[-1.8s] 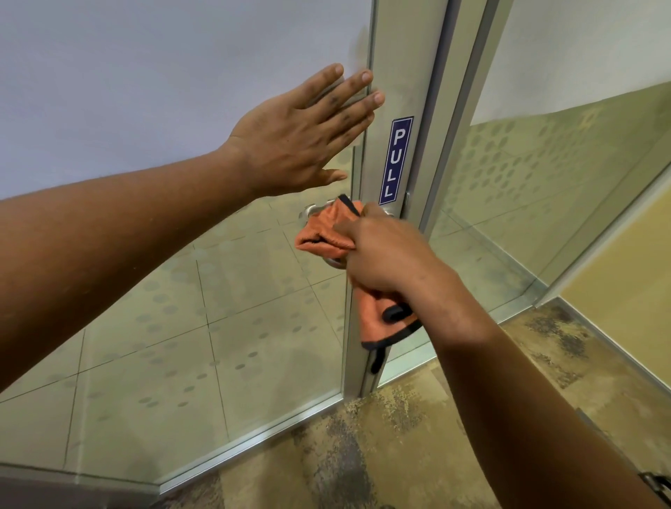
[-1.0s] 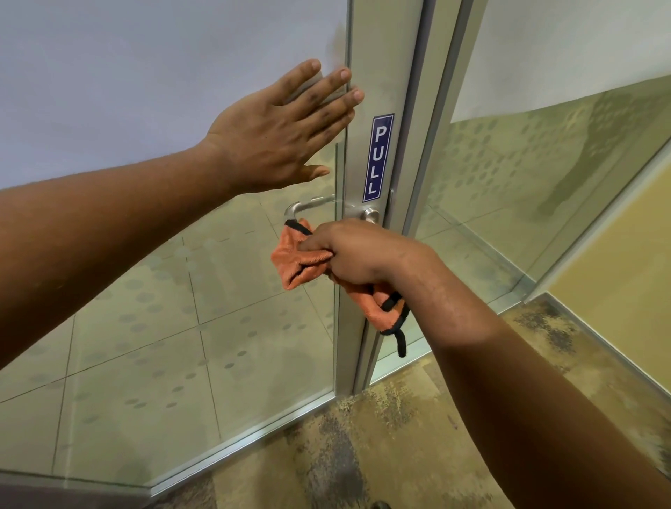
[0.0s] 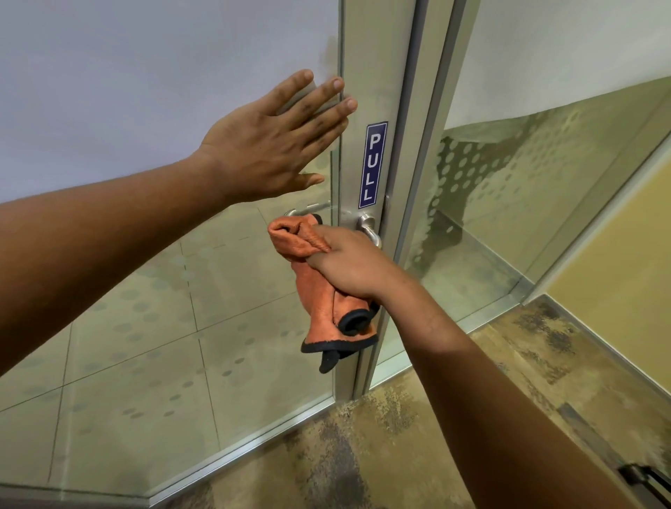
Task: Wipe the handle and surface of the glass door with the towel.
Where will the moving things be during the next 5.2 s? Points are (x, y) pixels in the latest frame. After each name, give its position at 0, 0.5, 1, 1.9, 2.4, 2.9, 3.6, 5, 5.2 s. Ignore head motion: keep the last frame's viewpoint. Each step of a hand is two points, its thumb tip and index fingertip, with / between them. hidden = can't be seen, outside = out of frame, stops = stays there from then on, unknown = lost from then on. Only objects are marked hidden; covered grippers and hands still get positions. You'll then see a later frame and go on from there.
orange towel with black trim: (323, 292) (422, 265) (410, 260) (424, 268) (395, 282) (351, 334) (329, 348) (403, 274) (439, 290)
left hand: (330, 182)/(357, 110) (332, 181)/(358, 110) (331, 181)/(358, 111) (329, 181)/(358, 113) (330, 180)/(357, 113) (329, 177)/(357, 112) (328, 178)/(356, 112) (358, 175)/(356, 107) (385, 163)/(377, 133)
right hand: (310, 250)/(304, 257) (407, 235)/(395, 235) (379, 230)/(385, 236) (391, 220)/(413, 231) (367, 234)/(382, 237) (350, 268)/(356, 256) (312, 266)/(318, 262) (422, 230)/(432, 215) (469, 245)/(479, 218)

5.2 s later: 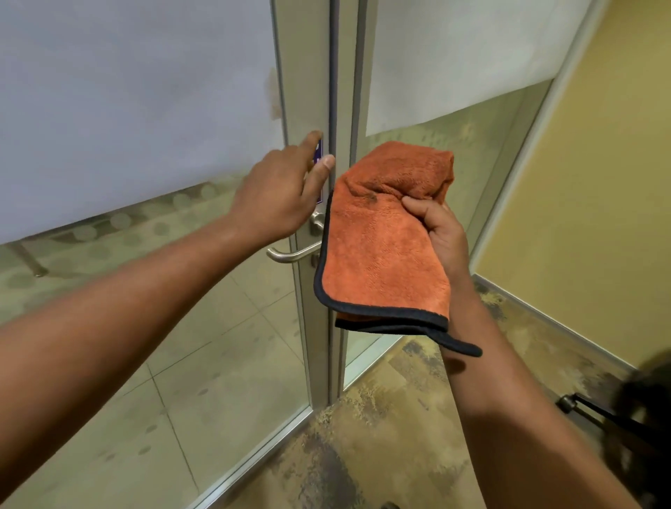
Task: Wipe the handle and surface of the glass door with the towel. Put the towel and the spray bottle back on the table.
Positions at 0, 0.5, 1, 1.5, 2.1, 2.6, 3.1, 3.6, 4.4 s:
orange towel with black trim: (383, 241) (523, 287) outside outside outside outside outside outside outside
left hand: (329, 156)/(318, 138) (495, 183)/(539, 235) outside outside unknown
right hand: (396, 204)/(399, 186) (556, 238)/(540, 229) outside outside unknown

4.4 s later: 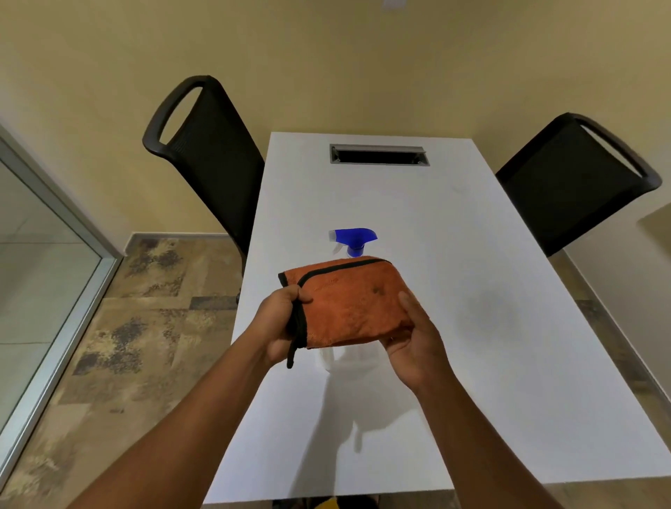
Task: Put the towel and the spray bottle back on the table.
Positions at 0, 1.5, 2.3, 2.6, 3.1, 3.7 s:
orange towel with black trim: (348, 302) (361, 302) (357, 322) (354, 327) stops
left hand: (314, 301)/(316, 288) (346, 296)/(321, 284) (363, 334)/(356, 321) (349, 354)/(351, 329) (346, 358)/(349, 340) (346, 358)/(352, 335)
right hand: (400, 295)/(392, 286) (387, 299)/(385, 287) (348, 301)/(367, 314) (358, 326)/(368, 304) (358, 347)/(355, 315) (355, 346)/(355, 311)

